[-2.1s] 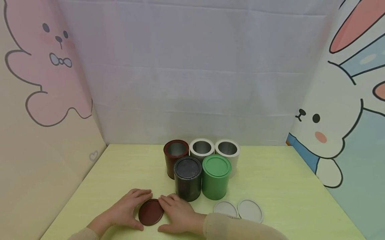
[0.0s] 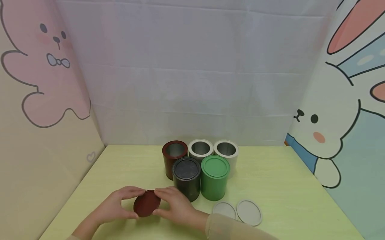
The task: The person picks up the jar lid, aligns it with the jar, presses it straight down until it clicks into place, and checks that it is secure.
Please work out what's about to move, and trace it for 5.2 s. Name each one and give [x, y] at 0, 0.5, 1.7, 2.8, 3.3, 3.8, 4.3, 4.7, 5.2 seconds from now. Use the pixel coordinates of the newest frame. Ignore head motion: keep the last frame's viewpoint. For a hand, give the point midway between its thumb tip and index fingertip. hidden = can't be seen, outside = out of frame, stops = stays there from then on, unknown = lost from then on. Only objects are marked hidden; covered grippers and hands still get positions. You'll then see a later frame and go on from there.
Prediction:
dark red round lid: [147, 203] [145, 196] [165, 169] [175, 145] [175, 145] [175, 147] stops
left hand: [141, 204] [139, 197] [158, 170] [169, 146] [170, 145] [169, 147] stops
right hand: [153, 201] [152, 194] [172, 169] [181, 145] [179, 145] [178, 151] stops

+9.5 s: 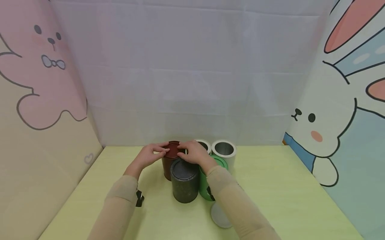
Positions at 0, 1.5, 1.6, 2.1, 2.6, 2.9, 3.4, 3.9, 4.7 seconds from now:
left hand: [167, 151] [166, 152] [166, 152] [166, 153] [167, 153] [166, 152] [166, 150] [163, 159] [170, 191]
right hand: [177, 151] [176, 151] [176, 151] [176, 152] [176, 152] [176, 152] [180, 152] [190, 161] [221, 175]

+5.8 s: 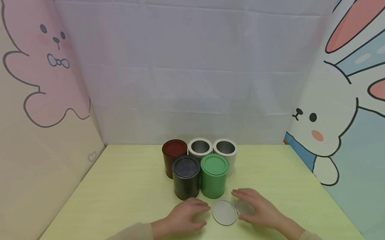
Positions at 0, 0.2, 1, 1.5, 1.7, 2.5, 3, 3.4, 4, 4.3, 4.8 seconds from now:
white round lid: [224, 213] [224, 213] [225, 212] [225, 214] [224, 214] [227, 205] [225, 191] [219, 175] [208, 158] [203, 150] [202, 145]
left hand: [207, 216] [213, 218] [219, 216] [218, 218] [219, 217] [220, 208] [218, 194] [212, 178] [200, 160] [197, 152] [195, 146]
right hand: [234, 205] [233, 208] [228, 213] [227, 214] [227, 214] [232, 207] [231, 192] [225, 175] [213, 158] [210, 152] [209, 146]

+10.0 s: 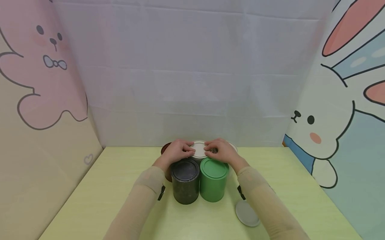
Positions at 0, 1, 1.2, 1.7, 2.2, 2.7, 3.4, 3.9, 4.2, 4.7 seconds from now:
left hand: [194, 152] [194, 153] [194, 154] [194, 155] [194, 153] [191, 147] [189, 161] [199, 163] [209, 163] [224, 173]
right hand: [204, 152] [204, 152] [204, 153] [204, 153] [203, 152] [207, 148] [218, 161] [224, 167] [229, 168] [241, 177]

